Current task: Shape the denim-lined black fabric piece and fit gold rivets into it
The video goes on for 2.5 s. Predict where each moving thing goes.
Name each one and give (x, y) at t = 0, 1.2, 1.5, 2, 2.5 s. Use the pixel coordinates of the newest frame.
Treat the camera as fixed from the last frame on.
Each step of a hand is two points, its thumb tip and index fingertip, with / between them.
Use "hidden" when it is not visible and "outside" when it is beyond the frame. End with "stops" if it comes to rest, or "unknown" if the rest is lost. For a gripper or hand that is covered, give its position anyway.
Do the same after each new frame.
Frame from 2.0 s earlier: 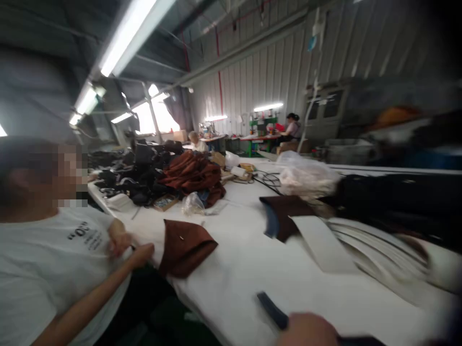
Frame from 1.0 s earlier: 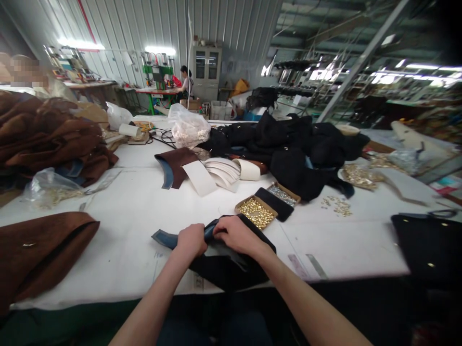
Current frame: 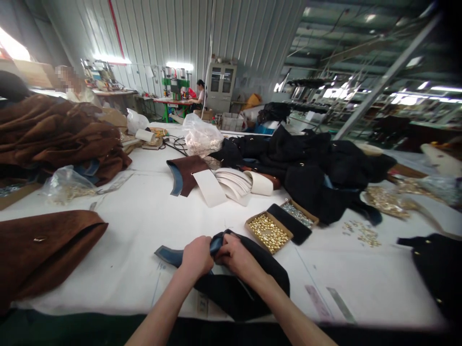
black fabric piece with denim lining: (238, 281) (236, 279) (232, 280) (224, 274) (222, 274)
left hand: (210, 257)/(210, 250) (207, 260)/(207, 249) (203, 262)/(209, 252) (200, 260)/(211, 253) (198, 268)/(210, 255)
right hand: (217, 261)/(214, 265) (219, 258)/(221, 255) (222, 251)/(215, 227) (210, 245)/(206, 239) (209, 246)/(203, 250)

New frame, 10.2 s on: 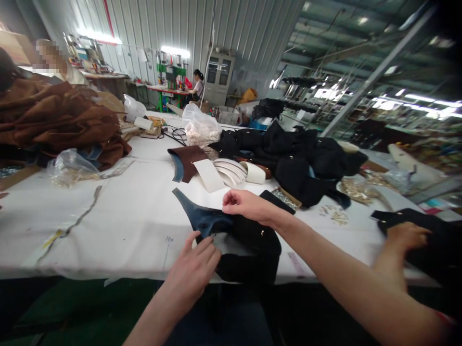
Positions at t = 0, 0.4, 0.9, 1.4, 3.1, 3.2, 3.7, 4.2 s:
black fabric piece with denim lining: (235, 242) (235, 247) (236, 245) (237, 250) (238, 249) (240, 253) (234, 250) (231, 260)
left hand: (214, 261)/(220, 259) (213, 273)/(220, 273) (238, 309)/(241, 273) (209, 264)/(218, 262) (214, 236)/(195, 207) (210, 234)/(205, 211) (206, 241)/(197, 214) (197, 243)/(201, 250)
right hand: (224, 216)/(223, 208) (221, 245)/(218, 246) (217, 252)/(216, 254) (219, 248)/(214, 249) unknown

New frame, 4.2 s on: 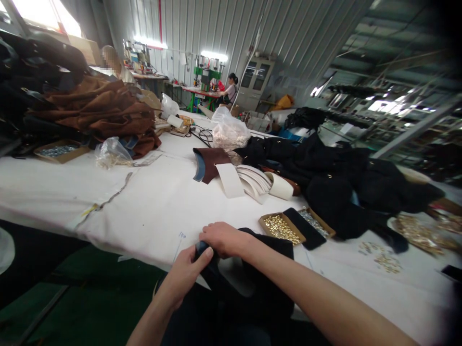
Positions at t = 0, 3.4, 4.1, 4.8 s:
black fabric piece with denim lining: (245, 275) outside outside outside
small gold rivet: hidden (330, 289) (325, 309) (320, 304)
left hand: (213, 247)/(215, 255) (336, 286)/(325, 283) (329, 310)/(328, 305) (324, 314)/(320, 340)
right hand: (217, 251)/(207, 244) (366, 327)/(356, 321) (344, 320)/(337, 319) (327, 314)/(321, 313)

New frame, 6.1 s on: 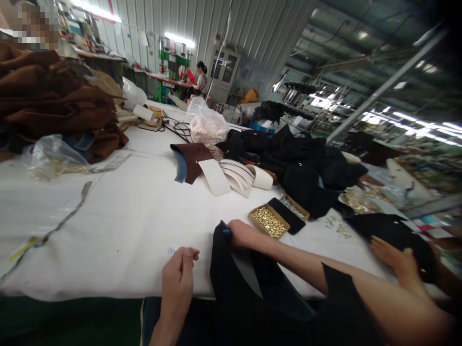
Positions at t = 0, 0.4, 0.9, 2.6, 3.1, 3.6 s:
black fabric piece with denim lining: (274, 303) (275, 318) (253, 289) hidden hidden (298, 285)
left hand: (190, 248)/(198, 253) (232, 326)/(216, 279) (253, 315)/(250, 301) unknown
right hand: (231, 249)/(228, 240) (231, 251)/(229, 242) (255, 258)/(253, 243) (304, 207)/(302, 206) (312, 203)/(310, 204) (316, 205)/(319, 208)

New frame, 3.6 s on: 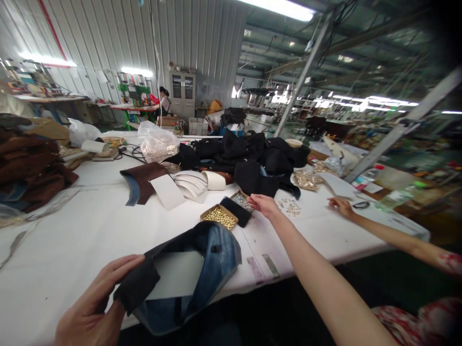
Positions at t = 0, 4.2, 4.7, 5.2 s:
black fabric piece with denim lining: (184, 274) (143, 278) (174, 260) (181, 253)
left hand: (131, 279)/(138, 264) (138, 309)/(114, 244) (131, 264)/(140, 243) (148, 238)/(145, 266)

